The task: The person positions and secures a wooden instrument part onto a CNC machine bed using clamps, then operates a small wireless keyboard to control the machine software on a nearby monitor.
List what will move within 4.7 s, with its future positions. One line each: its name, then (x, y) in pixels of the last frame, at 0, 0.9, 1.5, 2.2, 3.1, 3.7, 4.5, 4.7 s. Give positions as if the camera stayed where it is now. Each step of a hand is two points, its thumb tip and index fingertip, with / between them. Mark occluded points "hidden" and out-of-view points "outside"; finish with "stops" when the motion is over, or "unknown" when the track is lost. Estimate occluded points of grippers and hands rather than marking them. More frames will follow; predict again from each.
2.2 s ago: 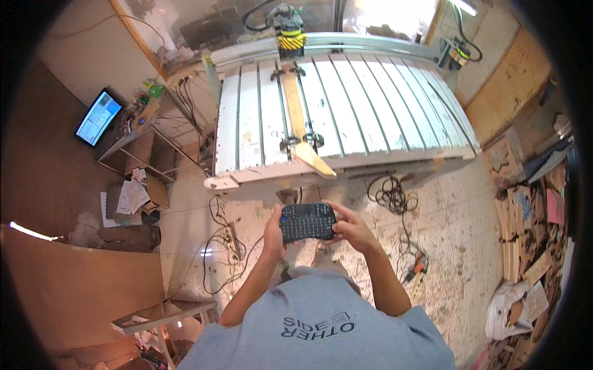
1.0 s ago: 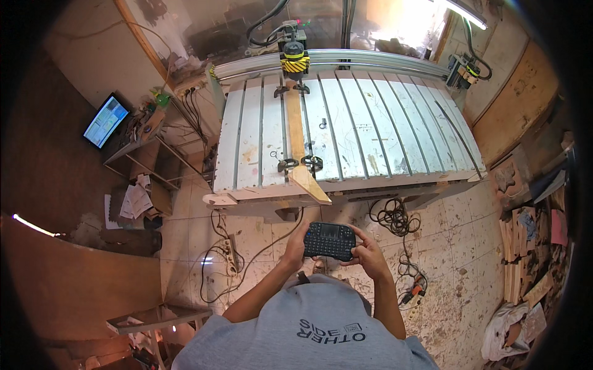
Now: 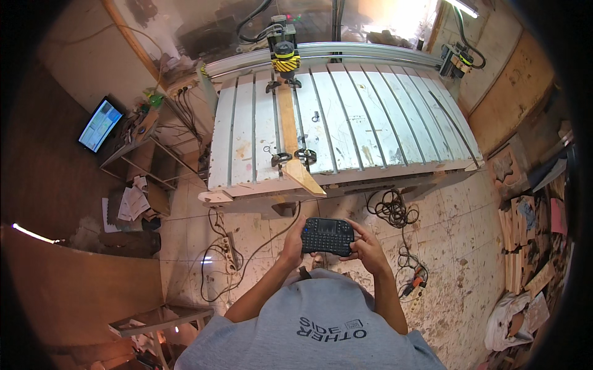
small black wireless keyboard: (327, 237) (332, 232) (333, 234) (359, 233) (365, 208) (372, 204) (340, 168) (341, 170)
left hand: (301, 215)/(318, 222) (308, 212)/(322, 219) (306, 215)/(324, 221) (276, 107)/(275, 106) (288, 91)/(288, 91) (288, 91)/(286, 91) (319, 144)/(335, 153) (320, 146)/(334, 153)
right hand: (354, 247)/(345, 221) (357, 242)/(350, 218) (358, 237)/(350, 220) (389, 215)/(371, 217) (396, 195)/(379, 193) (400, 192)/(386, 190) (362, 165)/(353, 158) (361, 167)/(354, 161)

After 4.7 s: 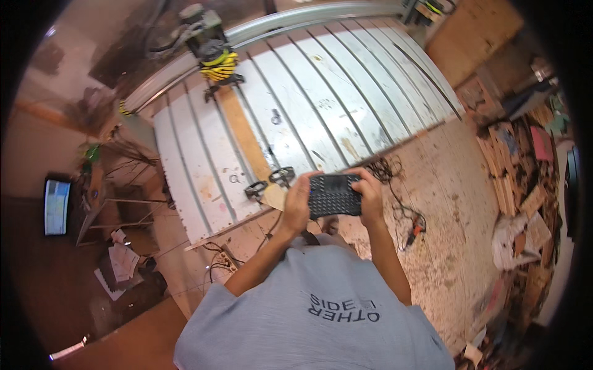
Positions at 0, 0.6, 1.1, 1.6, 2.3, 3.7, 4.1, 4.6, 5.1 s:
small black wireless keyboard: (335, 195) (339, 199) (340, 198) (336, 196) (339, 199) (298, 196) (279, 188) (279, 191) (276, 195)
left hand: (303, 176)/(321, 174) (311, 181)/(327, 180) (314, 179)/(330, 180) (309, 177)/(326, 178) (311, 180)/(328, 179) (262, 189)/(281, 183) (239, 182)/(262, 177) (242, 188)/(262, 182) (241, 194)/(259, 185)
right hand: (356, 184)/(345, 176) (359, 188)/(349, 178) (362, 187)/(352, 178) (358, 184)/(348, 176) (360, 188)/(350, 180) (318, 186)/(305, 175) (310, 179)/(288, 162) (312, 189)/(288, 169) (305, 188)/(284, 172)

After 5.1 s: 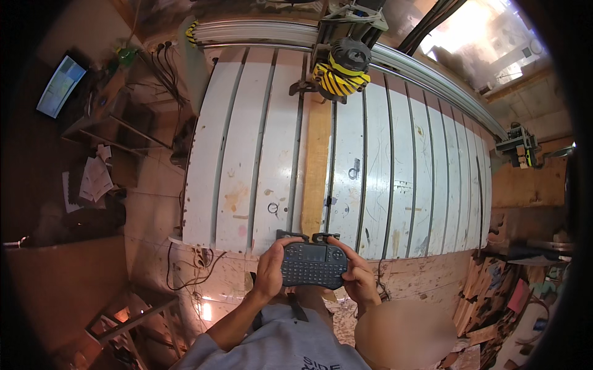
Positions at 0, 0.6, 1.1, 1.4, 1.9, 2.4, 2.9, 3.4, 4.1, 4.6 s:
small black wireless keyboard: (314, 265) (302, 264) (313, 287) (319, 300) (325, 313) (336, 319) (324, 320) stops
left hand: (278, 244)/(300, 241) (260, 250)/(284, 244) (274, 282)/(294, 265) (268, 291)/(288, 274) (239, 271)/(250, 260) (228, 211)/(222, 205) (229, 214)/(225, 209) stops
right hand: (349, 278)/(332, 239) (335, 264)/(316, 242) (339, 276)/(325, 263) (347, 291)/(334, 281) (350, 306)/(337, 298) (360, 313)/(348, 305) (348, 314)/(337, 301) (343, 315)/(331, 302) stops

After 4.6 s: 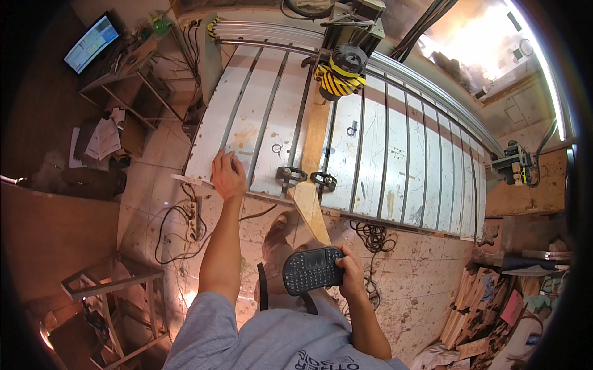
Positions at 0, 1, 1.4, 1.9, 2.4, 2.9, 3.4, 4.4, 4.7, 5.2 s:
small black wireless keyboard: (313, 270) (313, 271) (313, 273) (320, 280) (323, 280) (320, 280) (322, 277) (375, 194) stops
right hand: (339, 261)/(326, 250) (339, 263)/(325, 252) (340, 266)/(326, 253) (346, 271)/(334, 258) (349, 272)/(336, 260) (346, 270)/(333, 258) (349, 266)/(337, 253) (389, 214)/(389, 213) (351, 198)/(327, 209) (340, 194)/(305, 211)

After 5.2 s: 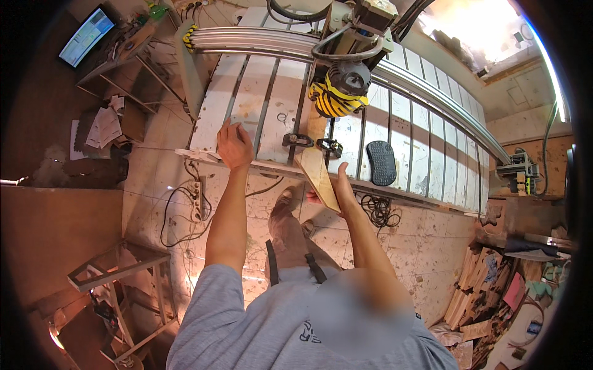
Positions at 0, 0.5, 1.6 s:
right hand: (347, 163)/(312, 181) (359, 167)/(323, 186) (370, 170)/(397, 162)

